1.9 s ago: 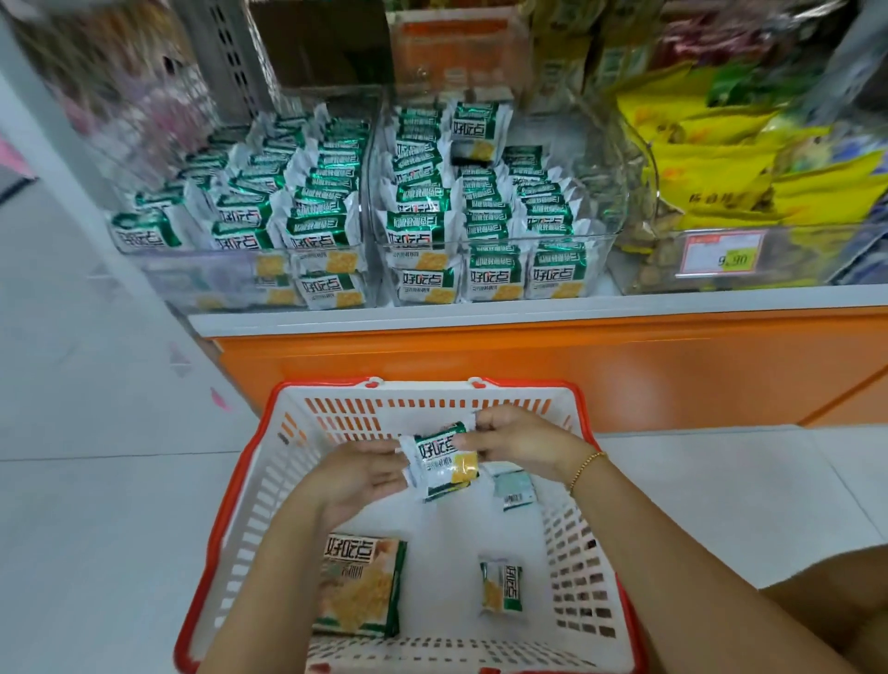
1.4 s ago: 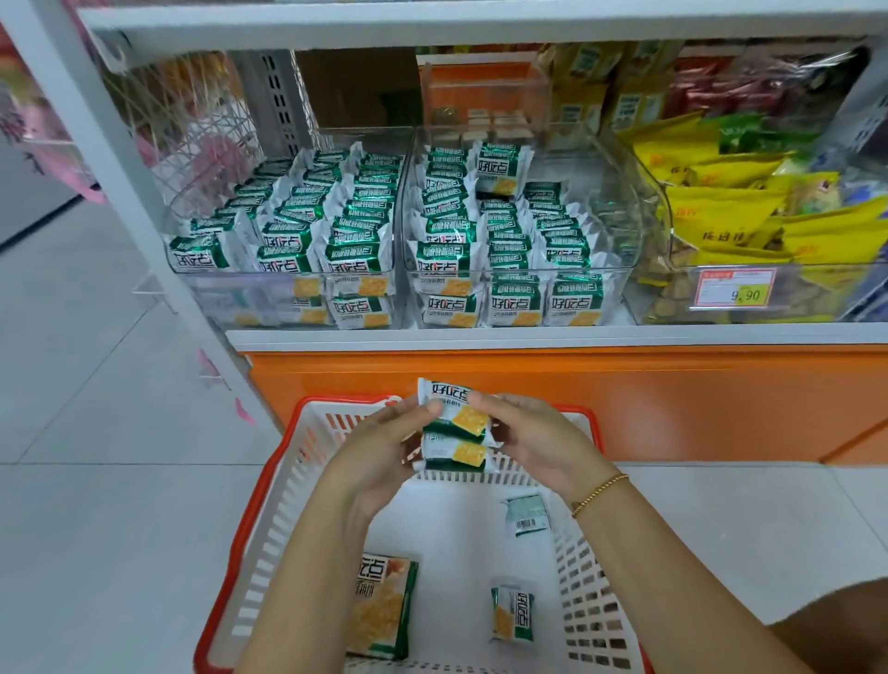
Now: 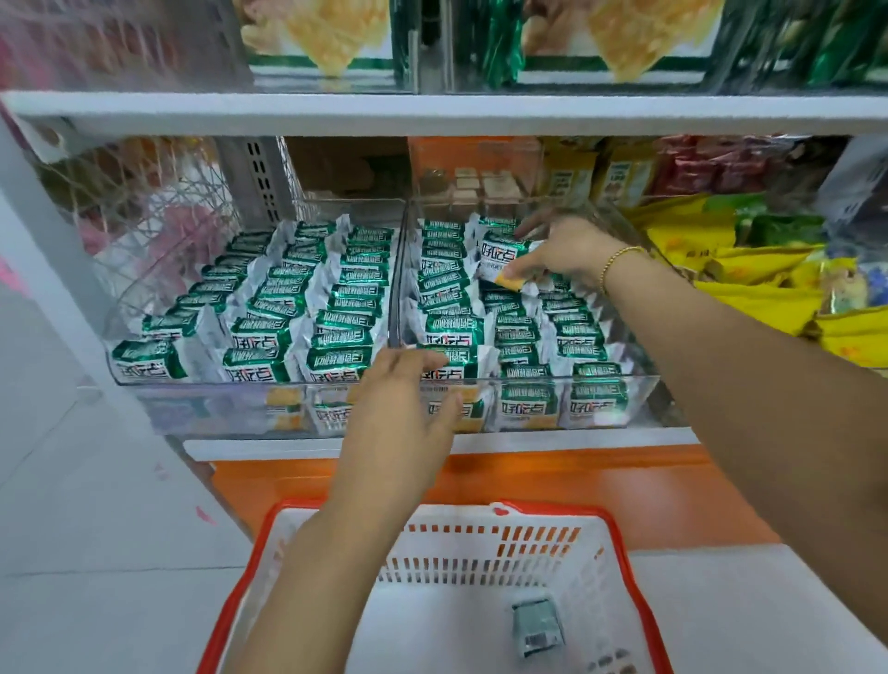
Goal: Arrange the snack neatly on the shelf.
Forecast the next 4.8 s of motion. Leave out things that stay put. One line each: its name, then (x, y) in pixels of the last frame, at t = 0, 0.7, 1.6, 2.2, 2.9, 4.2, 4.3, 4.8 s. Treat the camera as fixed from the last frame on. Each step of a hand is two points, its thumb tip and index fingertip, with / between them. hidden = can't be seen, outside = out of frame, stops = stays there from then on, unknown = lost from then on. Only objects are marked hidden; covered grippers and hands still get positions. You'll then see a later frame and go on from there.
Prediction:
pair of small green-white biscuit packets: (504, 260) (505, 269) (515, 280) (515, 280) (515, 280) (515, 280) (515, 280) (518, 289)
small green-white biscuit packet: (537, 625) (537, 625) (526, 626) (518, 637) (480, 586) (516, 483) (558, 395) (588, 279)
small green-white biscuit packet: hidden hidden (329, 599) (348, 587) (380, 597) (470, 491) (505, 393) (576, 257)
left hand: (456, 382)/(446, 343) (465, 401)/(460, 357) (331, 660)/(306, 628) (368, 599)/(340, 601) (370, 612)/(381, 604) (489, 483)/(467, 404) (478, 396)/(460, 350) (517, 282)/(517, 270)
right hand: (502, 273)/(514, 240) (515, 271)/(503, 230) (547, 630)/(528, 593) (532, 655)/(523, 615) (473, 584)/(454, 576) (513, 509)/(480, 431) (559, 405)/(531, 346) (575, 284)/(598, 263)

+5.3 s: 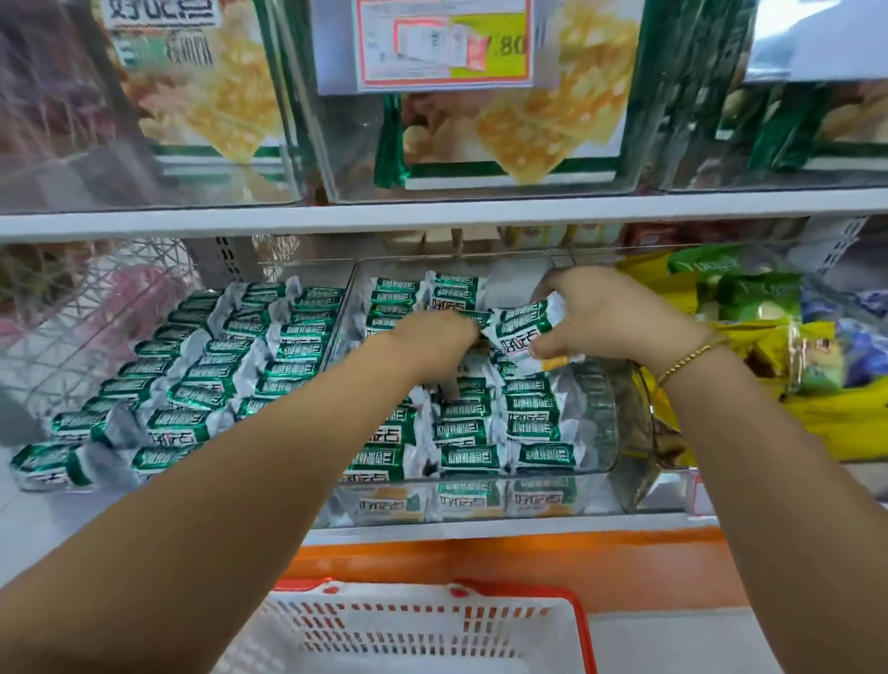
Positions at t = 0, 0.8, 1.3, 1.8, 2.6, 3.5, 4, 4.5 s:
pair of small green-white biscuit packets: (475, 333) (458, 317) (457, 324) (457, 324) hidden hidden hidden hidden
small green-white biscuit packet: (530, 341) (462, 358) (458, 372) stops
small green-white biscuit packet: (523, 318) (458, 337) (456, 342) (454, 358) (454, 358) (454, 358) (454, 358) hidden
small green-white biscuit packet: outside outside outside outside outside outside outside (482, 402)
large green walnut biscuit pack: outside outside outside outside outside outside outside (272, 640)
left hand: (459, 398)/(464, 344) (446, 303)/(449, 299) (415, 330)/(421, 320) (394, 638)/outside outside outside outside (278, 635)/(266, 564)
right hand: (529, 347)/(533, 295) (468, 372)/(491, 306) (452, 385)/(486, 300) outside/(455, 670) outside outside outside (474, 406)/(479, 353)

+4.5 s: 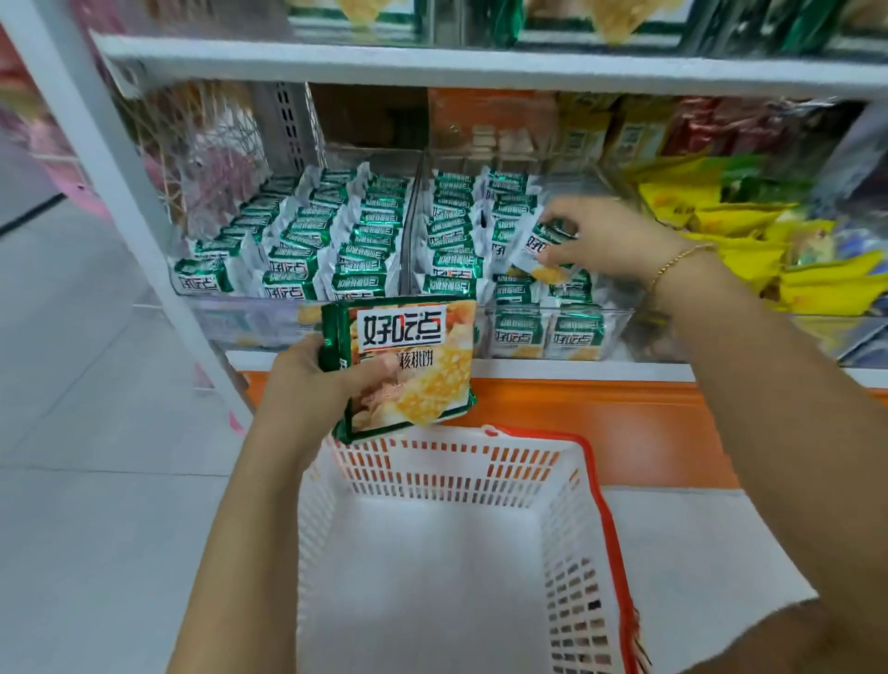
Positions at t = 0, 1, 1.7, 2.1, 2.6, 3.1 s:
small green-white biscuit packet: (541, 250) hidden (512, 246) stops
large green walnut biscuit pack: (402, 366) (491, 144) hidden outside outside outside
left hand: (406, 364)/(377, 347) (450, 222)/(429, 181) outside outside outside outside
right hand: (535, 253)/(538, 217) (570, 172)/(542, 107) outside outside outside outside

